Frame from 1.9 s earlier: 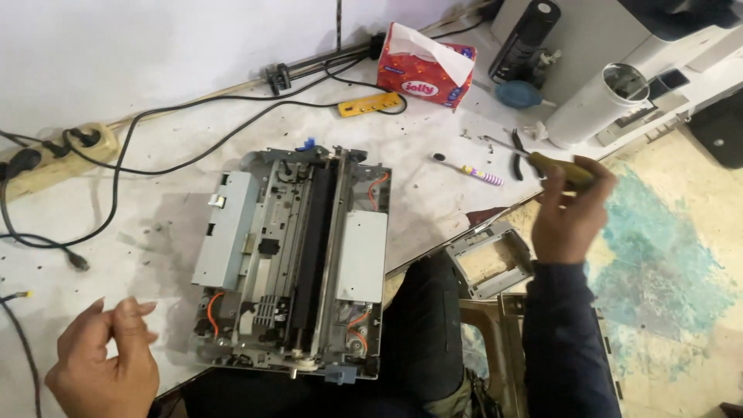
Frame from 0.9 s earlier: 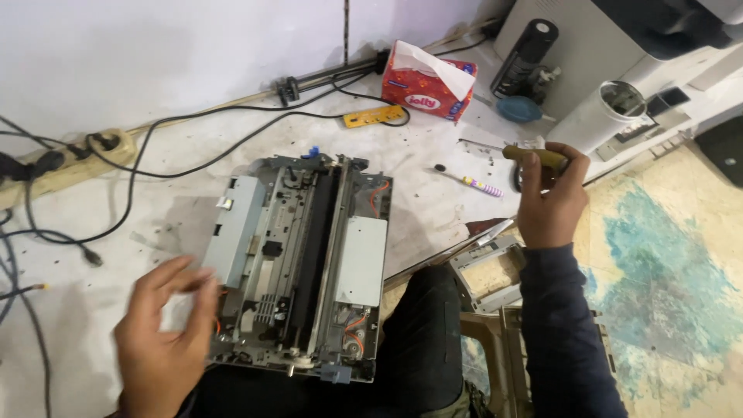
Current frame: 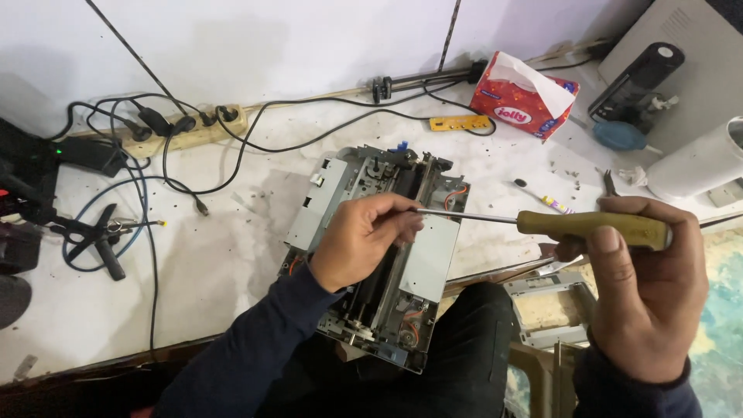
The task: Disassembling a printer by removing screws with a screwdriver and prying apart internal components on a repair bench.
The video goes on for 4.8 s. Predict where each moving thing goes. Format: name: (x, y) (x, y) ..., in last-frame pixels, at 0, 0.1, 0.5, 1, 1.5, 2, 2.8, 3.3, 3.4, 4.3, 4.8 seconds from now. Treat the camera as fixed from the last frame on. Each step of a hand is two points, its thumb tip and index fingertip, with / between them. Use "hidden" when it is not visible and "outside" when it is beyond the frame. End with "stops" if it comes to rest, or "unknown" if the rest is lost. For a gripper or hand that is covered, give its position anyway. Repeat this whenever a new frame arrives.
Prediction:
open printer chassis: (377, 258) (377, 258) (377, 258) (377, 258) (377, 258) (364, 251) (357, 233) (354, 233) stops
yellow-handled screwdriver: (543, 223) (541, 224) (546, 227) (526, 244) (529, 235) (491, 179) (360, 139) (352, 145) (352, 144) (316, 142) (316, 136)
small screw: (417, 210) (412, 210) (404, 214) (392, 231) (366, 226) (367, 183) (313, 172) (312, 178) (312, 177) hidden hidden
left hand: (416, 221)/(424, 217) (408, 221)/(416, 217) (396, 220)/(409, 218) (392, 242)/(412, 226) (319, 196)/(359, 175) (332, 215)/(326, 184) (318, 213)/(316, 192) (318, 215)/(315, 191) (318, 215)/(315, 191) stops
right hand: (606, 230)/(620, 214) (607, 231)/(619, 215) (615, 237)/(633, 211) (559, 263)/(619, 237) (569, 247)/(591, 219) (515, 184)/(504, 182) (371, 141)/(376, 93) (357, 150)/(360, 107) (356, 150)/(358, 107) (298, 138)/(314, 116) (285, 144)/(327, 120)

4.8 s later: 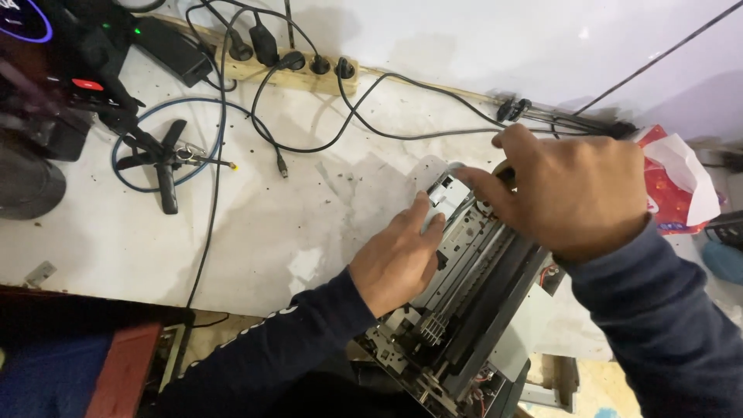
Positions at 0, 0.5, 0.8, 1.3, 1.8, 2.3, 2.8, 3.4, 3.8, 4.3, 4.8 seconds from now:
open printer chassis: (467, 290) (468, 291) (468, 293) (468, 293) (470, 295) (459, 291) (461, 292) (458, 299) (466, 299) (465, 299) (476, 309)
yellow-handled screwdriver: (502, 176) (519, 180) (518, 185) (514, 189) (523, 187) (522, 184) (525, 185) (516, 188) (531, 321) outside outside
left hand: (425, 247)/(439, 218) (428, 247)/(440, 218) (430, 248)/(440, 219) (429, 250)/(439, 219) (441, 246)/(439, 211) (462, 207)/(437, 194) (461, 206)/(437, 192) (461, 208)/(437, 192) (451, 233)/(426, 200) (432, 235)/(412, 208) (360, 289)/(350, 309)
right hand: (459, 169)/(522, 164) (494, 176)/(530, 154) (494, 182)/(528, 160) (477, 174)/(538, 171) (504, 185)/(538, 169) (513, 189)/(534, 178) (502, 184)/(536, 172) (506, 178)/(541, 178) unknown

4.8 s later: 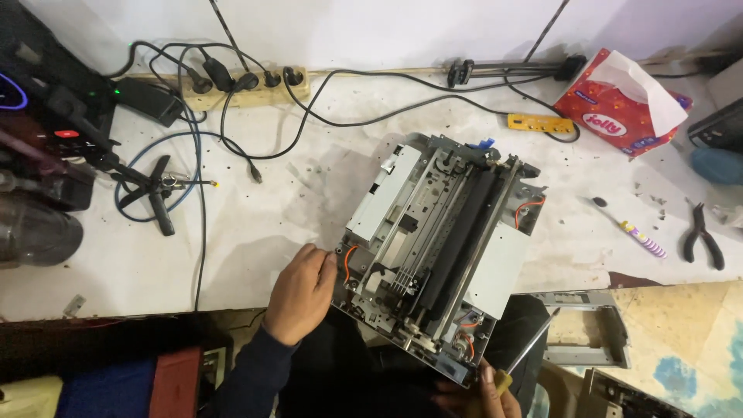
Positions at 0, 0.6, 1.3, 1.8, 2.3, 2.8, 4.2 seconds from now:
open printer chassis: (439, 253) (485, 262) (501, 259) (496, 272) (487, 266) (465, 211) (453, 202)
yellow-handled screwdriver: (506, 376) (614, 345) hidden hidden (607, 354) (600, 230) (556, 293)
left hand: (335, 261)/(332, 281) (417, 333)/(408, 356) (418, 158)/(430, 149) (398, 177)/(410, 172) (356, 238)/(364, 210) (373, 264)/(351, 222) (412, 272)/(420, 238)
right hand: (487, 370)/(467, 355) (566, 370)/(609, 337) unknown

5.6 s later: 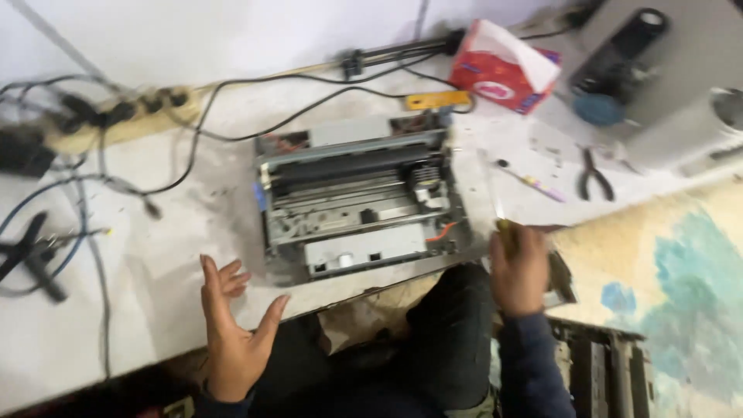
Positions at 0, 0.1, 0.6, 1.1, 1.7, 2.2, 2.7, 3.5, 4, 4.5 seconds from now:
yellow-handled screwdriver: (503, 226) (493, 217) (478, 200) stops
red Jolly tissue pack: (505, 67) (505, 67) (505, 67) (505, 67) (504, 67) (502, 39) (564, 5) (533, 23) (528, 29) (528, 29)
left hand: (277, 299)/(203, 258) (285, 291)/(215, 250) (266, 287)/(222, 257) (259, 282)/(219, 251) (265, 286)/(227, 255) (266, 287)/(231, 256) (263, 295)/(227, 261) (265, 298)/(232, 263) (261, 285)/(237, 257) (259, 288)/(229, 254)
right hand: (496, 237)/(508, 231) (489, 229)/(499, 216) (475, 210)/(487, 193) (500, 204)/(504, 193) (508, 97)/(573, 39) (498, 64)/(529, 44) (547, 11)/outside (518, 8)/(520, 40) (546, 80)/(556, 87) unknown

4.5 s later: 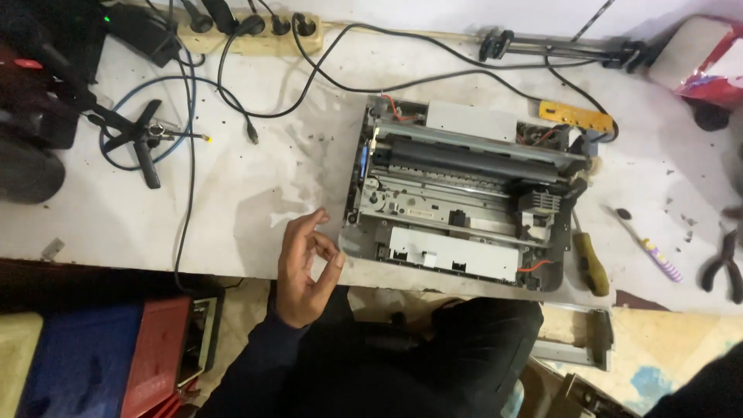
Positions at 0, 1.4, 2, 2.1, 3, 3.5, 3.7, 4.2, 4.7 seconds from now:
yellow-handled screwdriver: (585, 250) (585, 250) (585, 250) (585, 250) outside outside outside (742, 272) outside
thin metal strip bracket: hidden (588, 345) (586, 216) stops
small screw: hidden hidden hidden hidden hidden hidden hidden (687, 229) (689, 247)
left hand: (339, 253)/(321, 209) (320, 276)/(314, 240) (334, 268)/(328, 232) (335, 267)/(327, 231) (336, 274)/(332, 238) (339, 271)/(335, 234) (337, 268)/(335, 233) (333, 273)/(333, 238) (332, 280)/(332, 244)

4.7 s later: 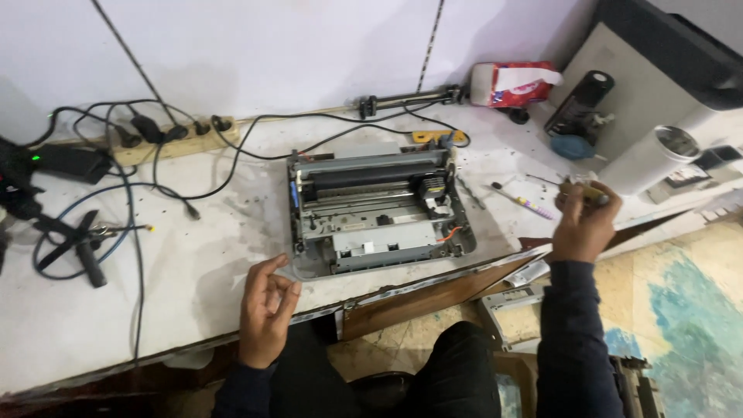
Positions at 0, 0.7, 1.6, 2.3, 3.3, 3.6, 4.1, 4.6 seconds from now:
yellow-handled screwdriver: (571, 189) (585, 187) (430, 308) (417, 329) (444, 326) stops
small screw: (527, 175) (503, 167) (345, 313) (335, 317) (357, 308) stops
left hand: (295, 285)/(287, 258) (275, 283)/(276, 256) (342, 308)/(357, 302) (329, 310)/(340, 301) (347, 333)/(361, 325) (357, 327)/(366, 321) (356, 320)/(366, 324) (355, 324)/(359, 330)
right hand: (579, 189)/(592, 185) (618, 190)/(625, 184) (469, 314)/(459, 292) (451, 340)/(448, 322) (494, 332)/(482, 311) stops

